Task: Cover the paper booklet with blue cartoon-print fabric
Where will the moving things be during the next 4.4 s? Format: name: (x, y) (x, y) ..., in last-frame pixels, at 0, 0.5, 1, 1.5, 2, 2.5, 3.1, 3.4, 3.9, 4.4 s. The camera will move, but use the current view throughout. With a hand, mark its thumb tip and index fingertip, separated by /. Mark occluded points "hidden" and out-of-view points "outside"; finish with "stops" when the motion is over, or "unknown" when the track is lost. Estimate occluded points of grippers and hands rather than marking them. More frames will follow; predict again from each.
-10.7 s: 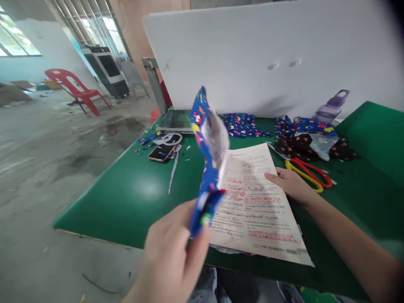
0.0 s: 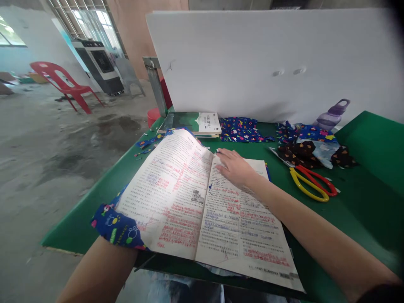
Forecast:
paper booklet with blue cartoon-print fabric cover: (207, 206) (204, 207) (232, 212) (242, 210) (242, 213) (239, 213) (239, 213) (240, 213) (243, 209) (246, 212)
right hand: (217, 167)/(216, 155) (241, 181)/(238, 179) (271, 168)/(240, 178) (270, 167)/(251, 173) (252, 205)/(246, 182) (246, 224)/(234, 206) (246, 227)/(233, 206) (244, 230)/(230, 208) (272, 165)/(264, 176) (266, 181)/(263, 181)

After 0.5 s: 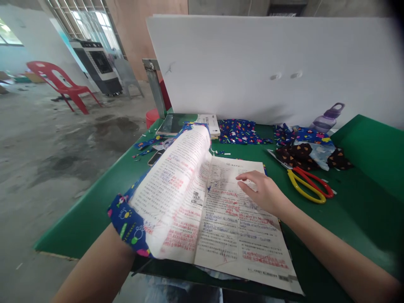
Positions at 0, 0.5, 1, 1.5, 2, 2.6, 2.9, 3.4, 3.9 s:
paper booklet with blue cartoon-print fabric cover: (203, 209) (231, 214) (241, 212) (241, 216) (238, 215) (238, 215) (239, 215) (242, 211) (245, 214)
right hand: (240, 183)/(237, 180) (269, 170)/(239, 180) (268, 169)/(249, 175) (251, 207)/(245, 184) (245, 226)/(233, 208) (245, 230)/(232, 208) (243, 233)/(229, 210) (271, 167)/(262, 178) (264, 183)/(262, 183)

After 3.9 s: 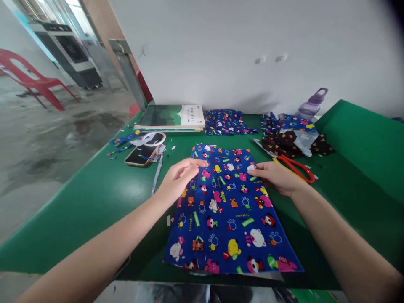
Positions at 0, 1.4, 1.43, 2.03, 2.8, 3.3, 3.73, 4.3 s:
left hand: (199, 167)/(207, 167) (212, 187)/(213, 176) (212, 187)/(213, 175) (211, 188)/(213, 179) (207, 231)/(202, 234) (193, 227)/(191, 228) (196, 245)/(201, 218) (189, 258)/(213, 232)
right hand: (247, 173)/(245, 174) (286, 271)/(262, 265) (289, 276)/(264, 268) (283, 251)/(275, 248) (266, 218)/(262, 204) (202, 264)/(206, 225) (219, 266)/(222, 228) (273, 244)/(259, 220)

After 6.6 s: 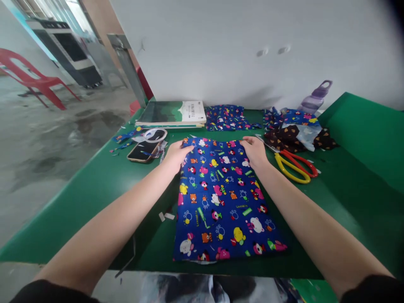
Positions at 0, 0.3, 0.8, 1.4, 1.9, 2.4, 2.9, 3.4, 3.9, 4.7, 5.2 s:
paper booklet with blue cartoon-print fabric cover: (222, 195) (220, 193) (221, 192) (220, 180) (219, 174) (224, 169) (221, 168) (222, 168) (222, 169) (222, 171) (221, 174)
left hand: (196, 147)/(195, 142) (195, 143)/(194, 136) (190, 139)/(192, 131) (193, 144)/(196, 140) (189, 138)/(195, 137) (195, 140)/(199, 140) (195, 140)/(199, 139) (197, 141)/(199, 138) (196, 141)/(198, 138) (197, 142)/(189, 130) (189, 142)/(188, 136)

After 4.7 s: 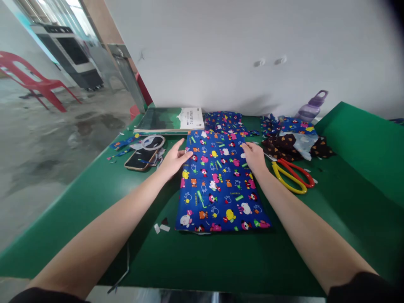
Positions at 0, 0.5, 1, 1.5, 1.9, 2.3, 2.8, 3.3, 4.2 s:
left hand: (194, 152)/(187, 139) (187, 151)/(186, 144) (200, 162)/(200, 150) (201, 163)/(200, 152) (201, 163)/(200, 151) (200, 162)/(200, 152) (196, 162)/(197, 154) (193, 164)/(195, 156) (192, 163)/(194, 156)
right hand: (242, 143)/(239, 145) (241, 147)/(243, 139) (233, 152)/(232, 145) stops

